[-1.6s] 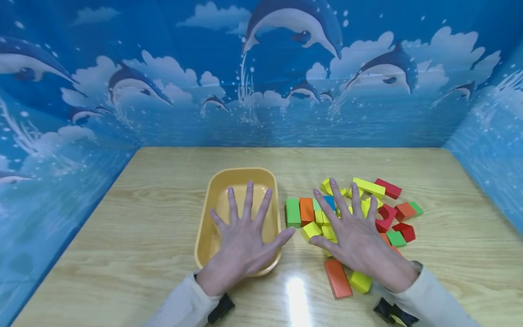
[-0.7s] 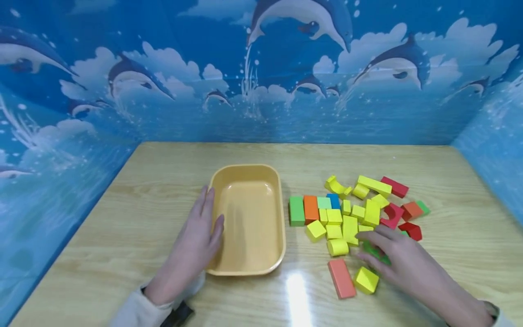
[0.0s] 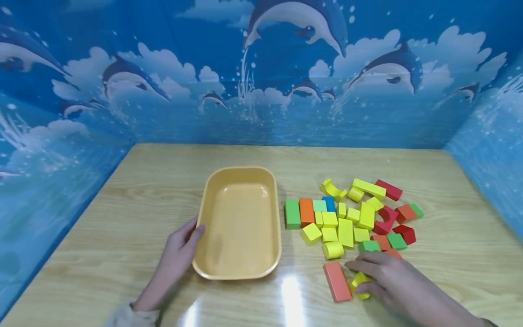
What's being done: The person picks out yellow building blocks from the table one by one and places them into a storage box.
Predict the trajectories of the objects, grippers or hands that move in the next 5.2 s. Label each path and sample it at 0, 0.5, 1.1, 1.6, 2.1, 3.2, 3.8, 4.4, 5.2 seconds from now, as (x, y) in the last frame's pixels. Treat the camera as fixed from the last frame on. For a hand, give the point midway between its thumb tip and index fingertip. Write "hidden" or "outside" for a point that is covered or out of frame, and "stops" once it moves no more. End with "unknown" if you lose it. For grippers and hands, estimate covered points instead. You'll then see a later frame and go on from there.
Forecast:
yellow cube: (360, 285) (358, 283) (334, 263) (274, 258) (234, 267) (223, 256) stops
yellow cube: (311, 234) (311, 234) (311, 234) (311, 234) (311, 234) (311, 234) (312, 236) (312, 235) (270, 241)
left hand: (202, 220) (203, 223) (204, 226) stops
right hand: (349, 284) (348, 292) (325, 266) (262, 260) (231, 266) (289, 227) (312, 238) (311, 236) (268, 243)

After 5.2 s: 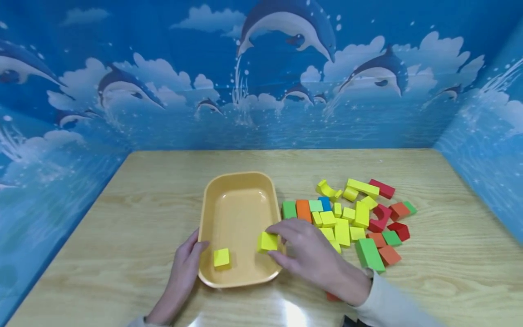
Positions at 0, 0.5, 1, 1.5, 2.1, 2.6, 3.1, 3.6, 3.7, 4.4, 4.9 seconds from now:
yellow cube: (268, 242) (258, 266) stops
long yellow arch block: (363, 188) (363, 188) (363, 188) (358, 187) (354, 185) (354, 184) (353, 184) (352, 185) (352, 184) (315, 185) (257, 232)
right hand: (266, 244) (252, 263) (273, 226) (327, 189) (348, 193) (350, 190) (352, 187) (352, 190) (351, 189) (316, 187) (257, 231)

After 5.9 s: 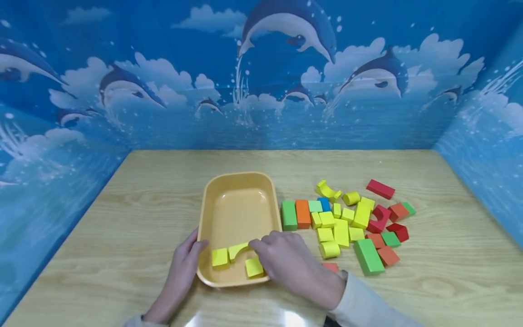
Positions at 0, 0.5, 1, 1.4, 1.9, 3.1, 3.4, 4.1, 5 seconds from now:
yellow rectangular block: (362, 214) (362, 214) (362, 214) (357, 217) (356, 216) (302, 213) (277, 236) (255, 254) (255, 253)
right hand: (256, 249) (294, 207) (345, 206) (355, 217) (353, 214) (299, 214) (274, 236) (265, 246) (306, 204)

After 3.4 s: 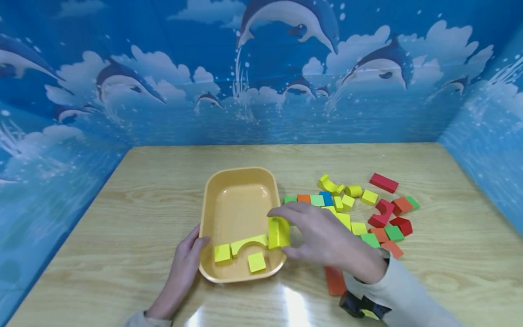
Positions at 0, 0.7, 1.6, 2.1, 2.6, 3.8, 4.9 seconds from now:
yellow rectangular block: (279, 233) (257, 251) stops
short yellow arch block: (330, 186) (330, 186) (330, 186) (330, 186) (329, 187) (324, 185) (277, 201)
right hand: (276, 232) (267, 243) (308, 200) (330, 189) (336, 196) (326, 187) (280, 208)

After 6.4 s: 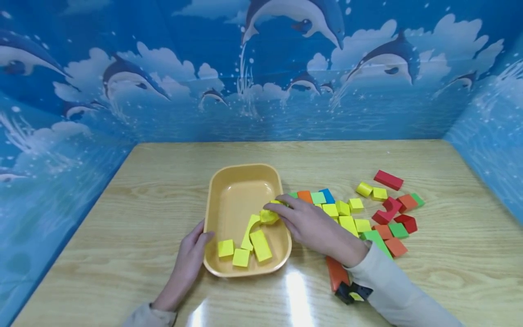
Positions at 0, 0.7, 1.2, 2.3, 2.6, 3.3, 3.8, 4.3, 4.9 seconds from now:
short yellow arch block: (270, 213) (260, 220) stops
yellow cube: (330, 210) (330, 210) (330, 210) (330, 210) (329, 212) (294, 207) (274, 217) (270, 232) (269, 230)
right hand: (272, 214) (275, 217) (275, 215) (324, 215) (323, 213) (291, 211) (273, 223) (271, 233) (290, 219)

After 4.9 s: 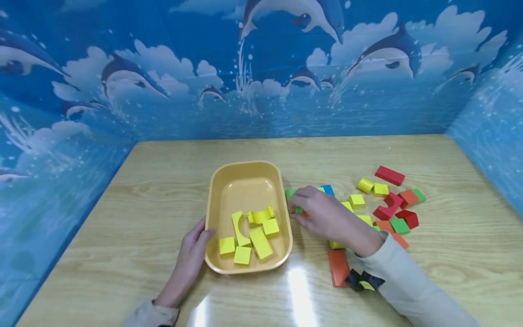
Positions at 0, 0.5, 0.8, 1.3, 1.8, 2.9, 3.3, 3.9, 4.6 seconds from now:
small narrow yellow block: (319, 209) (319, 209) (319, 209) (318, 213) (316, 206) (279, 216) (279, 223) (270, 242) (270, 242)
right hand: (291, 217) (302, 216) (312, 210) (309, 212) (308, 208) (274, 218) (273, 222) (271, 232) (326, 187)

